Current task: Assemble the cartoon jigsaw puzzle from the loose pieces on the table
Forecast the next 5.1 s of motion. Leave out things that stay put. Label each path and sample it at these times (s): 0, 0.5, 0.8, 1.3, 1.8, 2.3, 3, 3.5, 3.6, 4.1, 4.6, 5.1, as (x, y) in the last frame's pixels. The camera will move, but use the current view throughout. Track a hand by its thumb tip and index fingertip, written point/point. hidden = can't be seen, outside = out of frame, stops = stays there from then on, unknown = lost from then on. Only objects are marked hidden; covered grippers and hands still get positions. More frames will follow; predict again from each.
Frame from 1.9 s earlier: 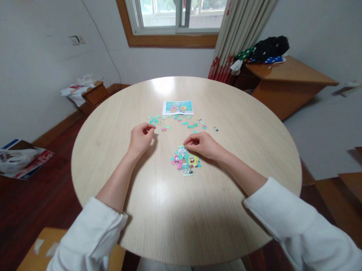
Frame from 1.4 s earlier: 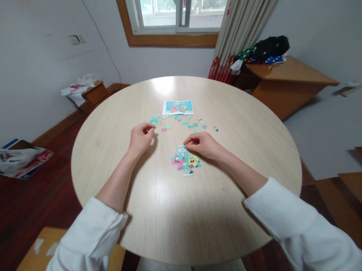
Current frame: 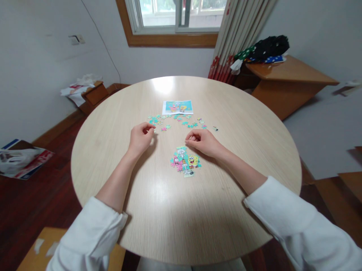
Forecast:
teal puzzle piece: hidden hidden hidden hidden (143, 136) (143, 137) (144, 136) (145, 134) (146, 134) (151, 136) (156, 138) (159, 139)
left hand: (152, 130)/(156, 130) (152, 130)/(156, 130) (152, 129)/(155, 130) (150, 129)/(153, 129) (134, 125)/(137, 125) (148, 138)/(146, 136) (149, 139)/(146, 136) (150, 134)/(146, 133) (151, 134)/(147, 132) (153, 134)/(149, 134) (158, 136)/(154, 136) (160, 140)/(159, 138)
right hand: (186, 142)/(187, 143) (190, 144)/(192, 143) (190, 146)/(196, 145) stops

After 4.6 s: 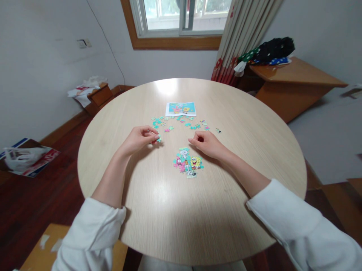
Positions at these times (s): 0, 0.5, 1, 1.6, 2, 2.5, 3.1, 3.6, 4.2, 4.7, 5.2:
left hand: (162, 137)/(158, 136) (164, 141)/(162, 139) (164, 142)/(161, 141) (163, 141)/(162, 141) (163, 143)/(163, 144) (162, 143)/(163, 143) (160, 143)/(160, 144) (157, 140)/(157, 141) (155, 137)/(154, 138) (150, 133)/(148, 134) (144, 132)/(143, 132)
right hand: (189, 140)/(198, 144) (189, 140)/(198, 145) (189, 140)/(198, 144) (190, 139)/(198, 143) (194, 134)/(200, 139) (198, 131)/(203, 136) (210, 123)/(214, 129) (217, 125)/(212, 126) (225, 125)/(221, 127) (215, 127)/(213, 127) (208, 125)/(204, 122)

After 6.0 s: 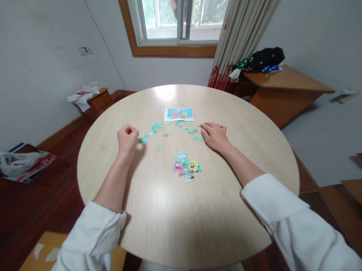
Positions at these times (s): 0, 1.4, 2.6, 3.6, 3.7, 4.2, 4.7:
left hand: (136, 135)/(135, 135) (139, 130)/(135, 130) (142, 129)/(138, 130) (161, 138)/(165, 136) (166, 140)/(170, 137) (163, 142)/(165, 143) (165, 142)/(166, 140)
right hand: (203, 130)/(199, 127) (199, 133)/(200, 137) (201, 132)/(197, 132) (198, 131)/(199, 134) stops

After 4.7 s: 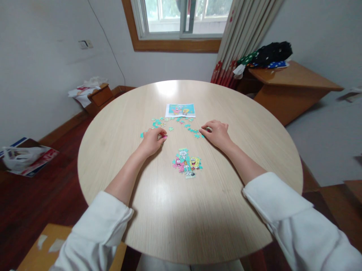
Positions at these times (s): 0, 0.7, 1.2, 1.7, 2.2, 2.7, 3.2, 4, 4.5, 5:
pink puzzle piece: (165, 138) (164, 139) (164, 139) (164, 138) (163, 132) (167, 136) (169, 140) (175, 164) (176, 167) (176, 168)
left hand: (166, 138)/(167, 136) (164, 138)/(164, 139) (166, 139)/(163, 140) (166, 138)/(163, 138) (163, 132)/(161, 133) (168, 136)/(166, 136) (168, 140)/(165, 141) (180, 168)/(172, 166) (183, 173)/(173, 170) (184, 173)/(173, 170)

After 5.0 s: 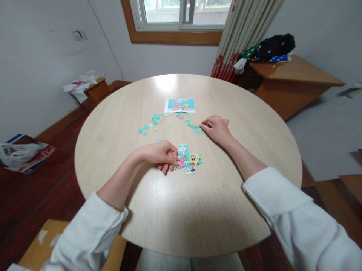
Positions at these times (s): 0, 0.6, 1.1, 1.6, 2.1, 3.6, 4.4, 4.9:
left hand: (184, 168)/(173, 166) (179, 168)/(173, 165) (182, 168)/(176, 160) (178, 166)/(176, 160) (176, 148)/(168, 148) (137, 121)/(132, 122) (140, 123)/(136, 124) (142, 123)/(139, 125)
right hand: (199, 123)/(201, 127) (200, 124)/(201, 127) (200, 123)/(201, 127) (200, 123)/(201, 126) (200, 124)/(201, 126) (205, 121)/(202, 123) (212, 121)/(204, 122) (214, 119)/(206, 119)

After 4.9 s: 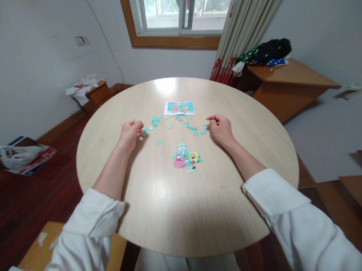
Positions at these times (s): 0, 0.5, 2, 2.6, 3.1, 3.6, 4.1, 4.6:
pale green puzzle piece: (154, 131) (154, 131) (157, 131) (161, 132) (161, 130) (162, 127) (165, 130) (164, 132)
left hand: (143, 126)/(139, 127) (146, 126)/(147, 129) (162, 130)/(160, 131) (162, 133)/(161, 134) (161, 132)/(161, 131) (162, 129)/(164, 127) (164, 130)/(166, 129) (161, 131)/(164, 132)
right hand: (212, 121)/(205, 121) (209, 121)/(205, 120) (204, 122)/(202, 122) (204, 123)/(201, 122) (200, 125)/(203, 124) (202, 124)/(199, 120) (199, 125)/(198, 122) (199, 125)/(200, 124)

